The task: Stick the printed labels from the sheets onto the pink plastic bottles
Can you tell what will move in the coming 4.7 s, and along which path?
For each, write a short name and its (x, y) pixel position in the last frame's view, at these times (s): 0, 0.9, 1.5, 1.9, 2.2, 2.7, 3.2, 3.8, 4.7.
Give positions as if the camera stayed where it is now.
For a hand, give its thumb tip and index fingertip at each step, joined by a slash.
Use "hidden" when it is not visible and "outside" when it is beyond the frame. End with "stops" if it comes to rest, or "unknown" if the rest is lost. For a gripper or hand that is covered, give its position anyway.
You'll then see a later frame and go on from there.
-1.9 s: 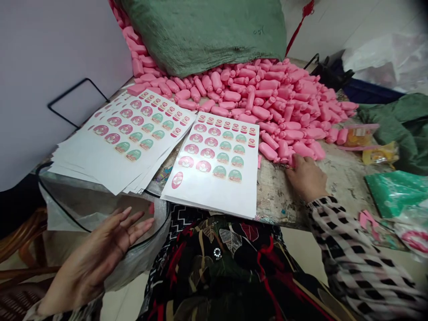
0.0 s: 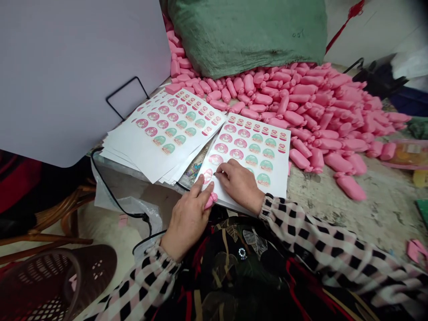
pink plastic bottle: (211, 200) (213, 204) (212, 203) (207, 209) (219, 199) (239, 197) (239, 197) (240, 199) (163, 199)
pink oval label: (208, 176) (207, 177) (214, 176) (228, 176) (237, 186) (238, 195) (235, 195) (236, 197) (162, 202)
small metal pick tool: (219, 173) (224, 171) (228, 170) (245, 171) (255, 181) (259, 189) (256, 190) (262, 187) (312, 166)
left hand: (211, 201)/(214, 184) (212, 205)/(216, 180) (213, 203)/(215, 181) (212, 207)/(211, 184) (204, 173)/(222, 181) (225, 169)/(245, 180) (224, 167)/(245, 178) (251, 208)/(248, 187) (167, 191)/(164, 191)
right hand: (219, 173)/(218, 175) (214, 172)/(216, 175) (222, 169)/(225, 173) (234, 171)/(239, 173) (246, 181)/(249, 182) (251, 190)/(251, 191) (246, 191)/(247, 192) (254, 188)/(254, 189) (306, 166)/(305, 161)

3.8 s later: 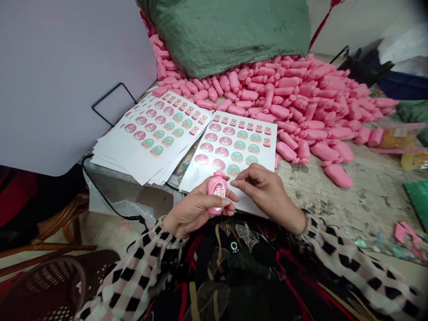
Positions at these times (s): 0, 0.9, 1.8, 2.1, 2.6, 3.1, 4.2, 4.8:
pink plastic bottle: (217, 193) (149, 201) hidden hidden hidden hidden hidden hidden
pink plastic bottle: (286, 152) (286, 152) (286, 152) (286, 152) (286, 152) (286, 152) (294, 157) (277, 168)
printed label sheet: (233, 156) (233, 156) (233, 156) (238, 158) (237, 153) (159, 134) (151, 133) (152, 133)
pink oval label: (218, 193) (153, 203) hidden hidden hidden hidden hidden hidden
small metal pick tool: (242, 181) (297, 157) (296, 173) (292, 174) (291, 173) (292, 173) (293, 173) (282, 189)
left hand: (231, 201)/(230, 181) (156, 192)/(154, 192) (192, 177)/(185, 170) (194, 177)/(187, 174) (186, 163)/(179, 166) (121, 147)/(114, 148) (197, 139)/(188, 126) (268, 164)/(268, 162)
right hand: (234, 182)/(236, 183) (290, 158)/(291, 152) (292, 168)/(297, 161) (289, 170)/(295, 160) (288, 170)/(293, 160) (289, 170)/(293, 160) (290, 170)/(294, 159) (276, 186)/(272, 164)

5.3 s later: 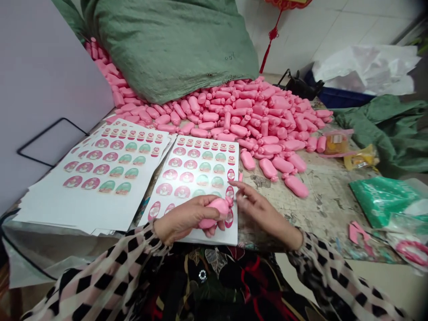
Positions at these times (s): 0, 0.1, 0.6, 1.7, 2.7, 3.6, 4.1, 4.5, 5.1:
pink plastic bottle: (214, 212) (215, 193) (224, 177) hidden (209, 194) (208, 203) (194, 226) hidden hidden
pink plastic bottle: (248, 160) (248, 160) (248, 160) (248, 160) (248, 160) (248, 160) (248, 160) (248, 157) (231, 177)
pink oval label: (231, 176) (231, 176) (231, 176) (230, 175) (213, 195) (213, 197) (198, 221) hidden hidden
small metal pick tool: (242, 183) (243, 177) (239, 172) (238, 173) (232, 192) (234, 194) hidden hidden hidden
left hand: (226, 216)/(227, 212) (224, 202)/(223, 198) (227, 183)/(227, 175) (231, 186)/(231, 166) (200, 164)/(221, 176) (224, 211)/(224, 181) (212, 229)/(206, 199) unknown
right hand: (236, 198)/(230, 185) (244, 181)/(238, 178) (241, 170)/(240, 171) (236, 172)/(238, 176) (221, 191)/(227, 193) (225, 194)/(227, 194) (214, 200)/(217, 203) (247, 164)/(251, 159) (230, 188)/(229, 176)

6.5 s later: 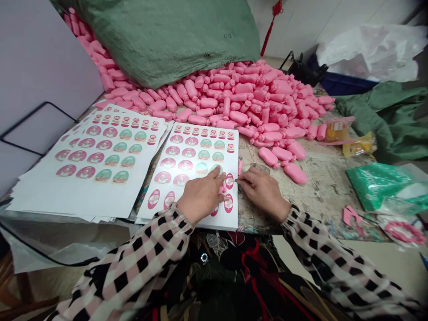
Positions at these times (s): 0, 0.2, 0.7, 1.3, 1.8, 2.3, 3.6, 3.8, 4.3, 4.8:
pink plastic bottle: (223, 188) (223, 189) (221, 189) (205, 188) (206, 193) (207, 195) hidden hidden hidden hidden
pink plastic bottle: (268, 157) (268, 157) (268, 157) (268, 157) (268, 157) (268, 157) (263, 157) (213, 211) (216, 213) (219, 211)
pink oval label: (229, 181) (229, 181) (229, 181) (227, 180) (209, 190) (211, 189) hidden hidden hidden hidden
small metal pick tool: (240, 180) (242, 182) (239, 182) (243, 182) (230, 190) (232, 192) hidden hidden (241, 198) (240, 200)
left hand: (226, 197)/(227, 177) (226, 197)/(227, 177) (227, 198)/(229, 173) (204, 164)/(218, 170) (200, 166)/(215, 172) (221, 189)/(219, 175) unknown
right hand: (241, 181)/(238, 182) (239, 181)/(238, 183) (235, 180)/(237, 185) (236, 180)/(240, 183) (216, 190)/(223, 191) (218, 191)/(224, 193) (264, 168)/(267, 160) (231, 212)/(226, 206) (244, 199)/(239, 197) (242, 202)/(238, 203)

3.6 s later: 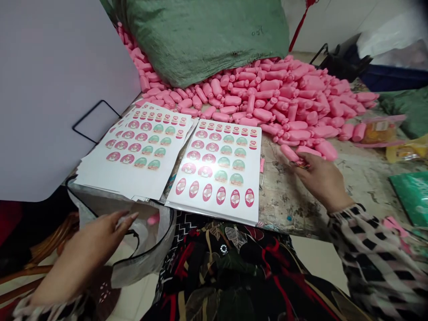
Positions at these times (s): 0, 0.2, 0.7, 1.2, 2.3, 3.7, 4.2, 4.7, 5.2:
pink plastic bottle: (290, 153) (241, 197) (240, 202) (241, 202) (243, 217) (230, 200) (231, 201) (236, 212) (133, 220)
pink oval label: (249, 197) (249, 197) (249, 197) (249, 197) (251, 196) (233, 199) (232, 199) (236, 211) hidden
small metal pick tool: hidden hidden (264, 193) (263, 195) (265, 199) (255, 199) (252, 199) (252, 197) (338, 184)
right hand: (290, 165)/(293, 158) (256, 202)/(251, 196) (267, 194)/(261, 192) (264, 197)/(260, 198) (259, 197)/(259, 201) (245, 198)/(246, 200) (241, 198)/(243, 200) (237, 199)/(245, 187) (321, 179)/(331, 172)

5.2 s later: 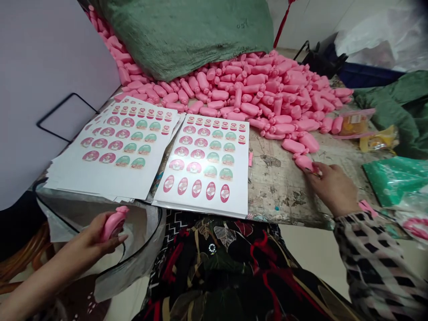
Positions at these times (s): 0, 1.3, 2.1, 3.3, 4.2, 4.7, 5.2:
pink plastic bottle: (306, 163) (214, 197) (217, 202) (197, 201) (207, 205) (206, 210) (121, 229)
pink oval label: (225, 193) (225, 193) (225, 193) (230, 184) (214, 199) (209, 210) hidden
small metal pick tool: (318, 173) (236, 188) (237, 192) (249, 182) (237, 195) (238, 187) hidden
left hand: (129, 229)/(125, 216) (216, 201)/(216, 192) (218, 210)/(224, 194) (197, 176)/(215, 177) (217, 188)/(223, 180) (223, 225)/(218, 193) (124, 227)/(117, 216)
right hand: (304, 169)/(312, 163) (238, 190)/(236, 190) (234, 192)/(235, 195) (239, 182)/(245, 184) (224, 196)/(228, 198) (225, 189)/(231, 183) unknown

